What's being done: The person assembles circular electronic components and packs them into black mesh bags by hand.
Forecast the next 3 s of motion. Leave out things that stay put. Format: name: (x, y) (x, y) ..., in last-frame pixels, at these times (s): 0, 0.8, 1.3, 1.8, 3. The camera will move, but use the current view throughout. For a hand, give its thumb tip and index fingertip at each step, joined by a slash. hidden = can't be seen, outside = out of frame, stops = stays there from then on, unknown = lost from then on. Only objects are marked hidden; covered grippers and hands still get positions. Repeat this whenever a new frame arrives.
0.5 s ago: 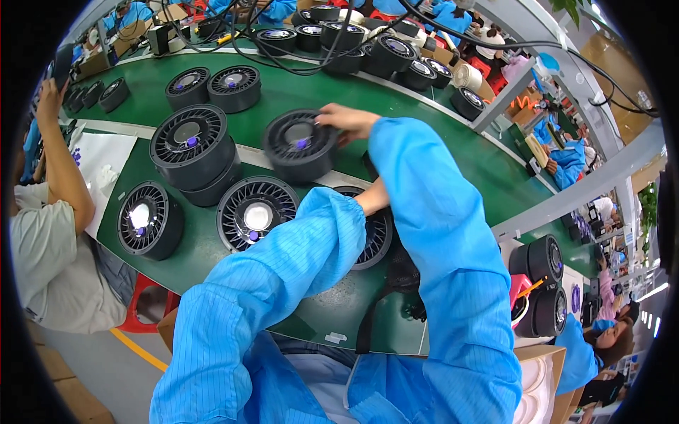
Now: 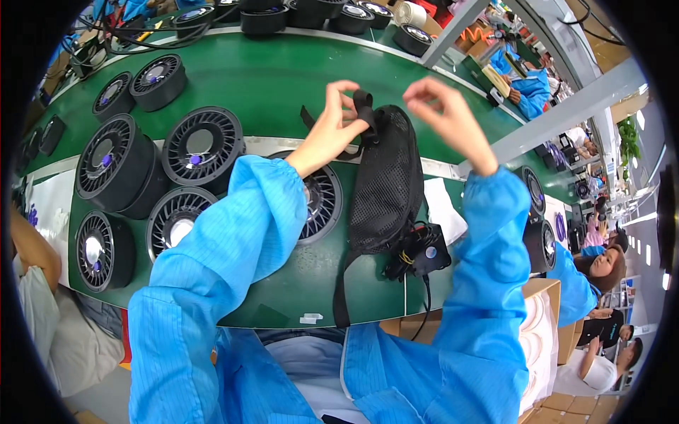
black mesh bag with strap: (383, 178) (380, 199) (382, 202) (385, 199) (386, 192)
left hand: (367, 122)/(361, 91) (361, 116)/(362, 108) (370, 120)/(370, 115) (374, 91)/(375, 82) (367, 124)/(384, 112)
right hand: (401, 107)/(397, 89) (377, 120)/(378, 115) (381, 116)/(385, 114) (377, 129)/(386, 120) (393, 136)/(404, 113)

